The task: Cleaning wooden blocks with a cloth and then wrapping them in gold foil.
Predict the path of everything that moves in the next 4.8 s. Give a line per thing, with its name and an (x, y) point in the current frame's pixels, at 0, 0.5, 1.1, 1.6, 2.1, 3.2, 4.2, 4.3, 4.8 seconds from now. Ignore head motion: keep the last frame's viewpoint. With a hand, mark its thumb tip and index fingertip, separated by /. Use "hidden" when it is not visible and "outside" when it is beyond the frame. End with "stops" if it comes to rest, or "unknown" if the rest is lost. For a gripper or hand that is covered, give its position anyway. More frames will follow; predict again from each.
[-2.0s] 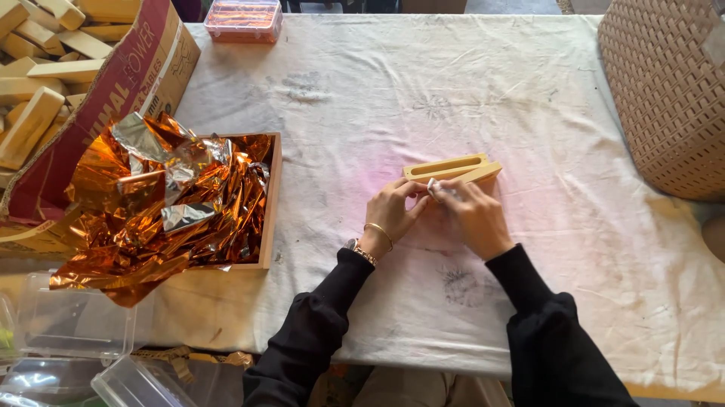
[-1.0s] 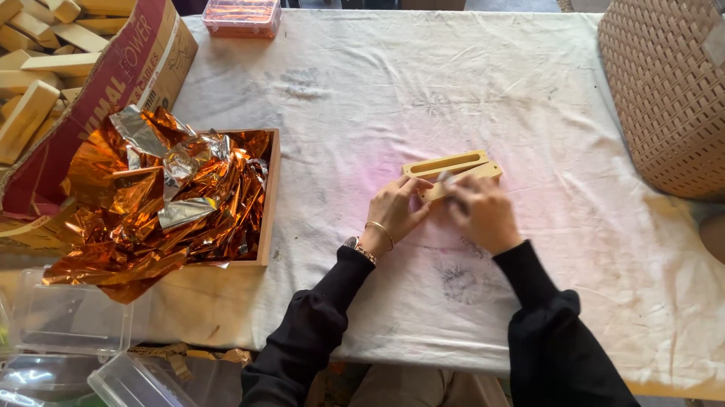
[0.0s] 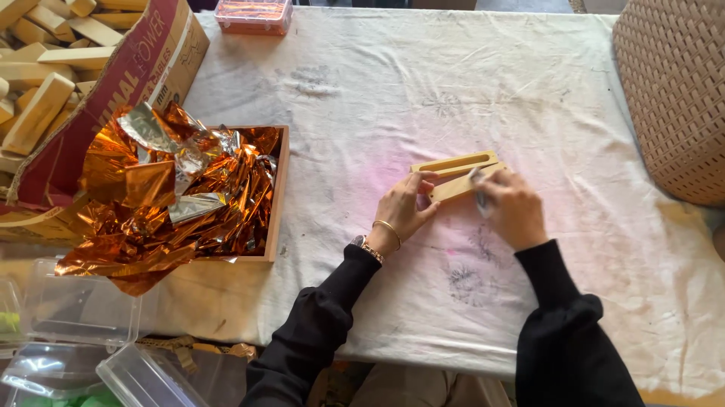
small white cloth: (479, 188) (492, 183) (478, 186) (485, 186) (489, 186) (450, 186) (442, 187) (446, 188) (507, 178)
slotted wooden block: (467, 183) (465, 182) (468, 182) (463, 178) (464, 183) (472, 183) (472, 181) (477, 182) (533, 174)
right hand: (484, 192)/(474, 185) (491, 191)/(485, 179) (485, 195)/(474, 179) (485, 188)/(477, 171) (488, 182)/(482, 171) (461, 196)/(449, 181) (451, 203)/(443, 180) (457, 200)/(448, 180) (508, 184)/(507, 166)

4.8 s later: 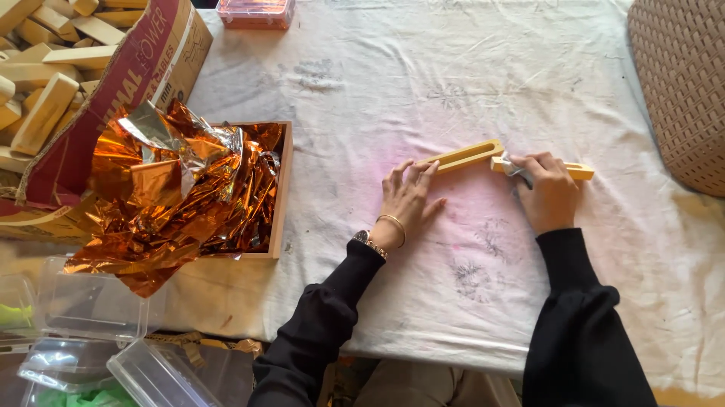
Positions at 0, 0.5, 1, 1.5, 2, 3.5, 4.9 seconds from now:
small white cloth: (515, 173) (531, 174) (467, 186) (444, 179) (445, 183) (451, 182) (466, 174)
slotted wooden block: (543, 168) (554, 163) (481, 178) (479, 177) (477, 175) (471, 173) (468, 172)
slotted wooden block: (460, 157) (459, 172) (487, 200) stops
left hand: (443, 201)/(434, 162) (436, 190)/(434, 179) (445, 196)/(441, 175) (442, 198)/(439, 180) (442, 198)/(435, 183) (441, 194)/(431, 180) (442, 193)/(435, 172)
right hand: (516, 179)/(515, 161) (522, 167)/(532, 163) (469, 202)/(458, 180) (452, 199)/(449, 176) (448, 209)/(447, 174) (450, 215)/(449, 170) (465, 207)/(464, 163)

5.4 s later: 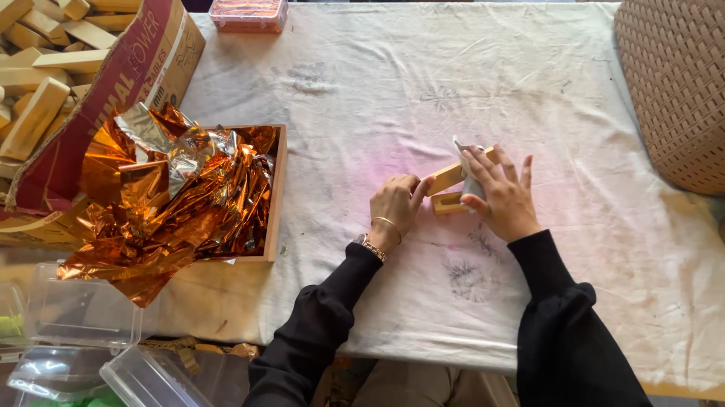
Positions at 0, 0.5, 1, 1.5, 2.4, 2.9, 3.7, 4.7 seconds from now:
small white cloth: (469, 173) (461, 171) (453, 185) (460, 185) (485, 185) (454, 193) (487, 174) (487, 176)
slotted wooden block: (461, 172) (460, 178) (468, 176) (467, 176) (448, 183) (445, 166) stops
slotted wooden block: (477, 200) (477, 200) (477, 200) (477, 200) (476, 194) (489, 180) (470, 184) (471, 183)
left hand: (431, 180)/(418, 192) (427, 183)/(412, 177) (430, 194)/(424, 182) (430, 191)/(422, 182) (413, 177)/(402, 176) (419, 183)/(417, 170) (441, 205)/(427, 185) (441, 203)/(426, 183)
right hand: (459, 201)/(466, 152) (454, 192)/(463, 160) (447, 207)/(451, 174) (446, 222)/(454, 168) (489, 203)/(485, 184) (457, 211)/(452, 193) (471, 208)/(479, 165) (473, 206)/(477, 164)

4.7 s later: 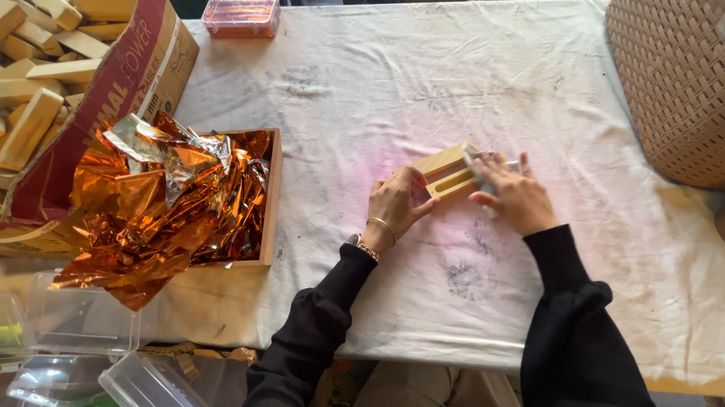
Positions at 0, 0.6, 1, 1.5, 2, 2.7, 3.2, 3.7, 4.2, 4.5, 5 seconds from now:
small white cloth: (481, 172) (475, 175) (479, 171) (478, 170) (474, 167) (446, 192) (443, 188) (455, 172) (452, 172) (468, 165) (466, 164)
right hand: (468, 203)/(471, 161) (460, 207)/(462, 164) (467, 197)/(473, 164) (465, 200)/(475, 165) (461, 196)/(470, 161) (441, 215)/(451, 180) (437, 225)/(441, 188) (439, 222)/(444, 167) (442, 222)/(446, 167) (458, 201)/(463, 155) (450, 199)/(462, 154)

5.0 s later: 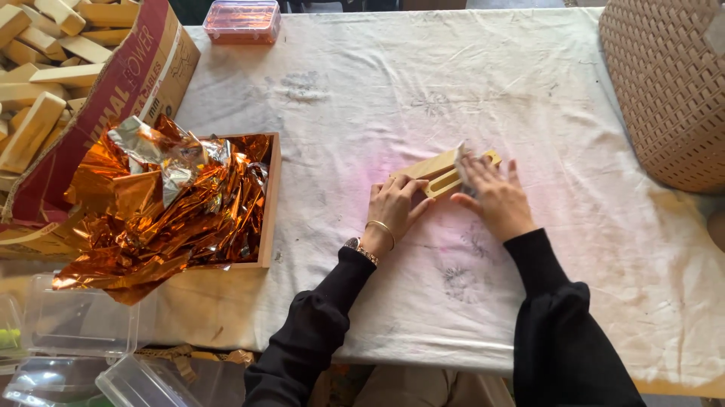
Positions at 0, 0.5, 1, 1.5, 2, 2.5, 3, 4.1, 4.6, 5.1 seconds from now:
small white cloth: (464, 170) (463, 165) (439, 179) (442, 181) (442, 178) (434, 180) (438, 186) (442, 194) (444, 194) (437, 200)
left hand: (431, 201)/(423, 185) (432, 202)/(422, 185) (430, 210)/(428, 198) (424, 103)/(313, 53) (437, 189)/(426, 178) (433, 198)/(425, 186) (433, 199)/(427, 183) (431, 200)/(427, 185) (433, 202)/(428, 184) (427, 198)/(423, 185)
right hand: (448, 204)/(460, 160) (448, 209)/(465, 157) (436, 219)/(434, 178) (433, 223)/(435, 177) (436, 215)/(437, 175) (430, 232)/(427, 182) (432, 230)/(431, 183) (435, 223)/(442, 187) (456, 207)/(432, 191) (450, 222)/(423, 196)

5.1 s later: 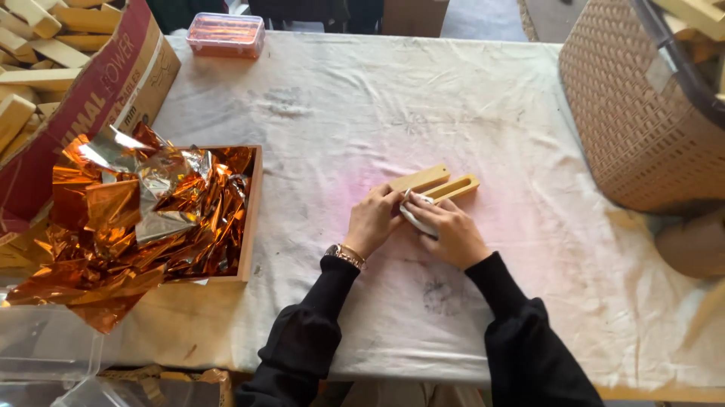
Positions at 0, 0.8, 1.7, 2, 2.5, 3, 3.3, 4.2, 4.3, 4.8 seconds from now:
small white cloth: (416, 213) (434, 194) (439, 192) (448, 185) (456, 205) (459, 208) (453, 216) (417, 195) (422, 193) (413, 201)
left hand: (406, 211)/(402, 198) (413, 218)/(403, 204) (414, 218)/(408, 202) (412, 208)/(406, 196) (412, 205)/(407, 183) (415, 212)/(407, 203) (418, 214)/(411, 205) (411, 212)/(407, 176) stops
right hand: (429, 234)/(402, 209) (421, 235)/(425, 187) (457, 212)/(433, 187) (465, 198)/(450, 177) (464, 202)/(444, 183) (470, 202)/(450, 180) (460, 207)/(439, 190) (410, 244)/(416, 190) (414, 239)/(415, 190) (406, 249)/(408, 195)

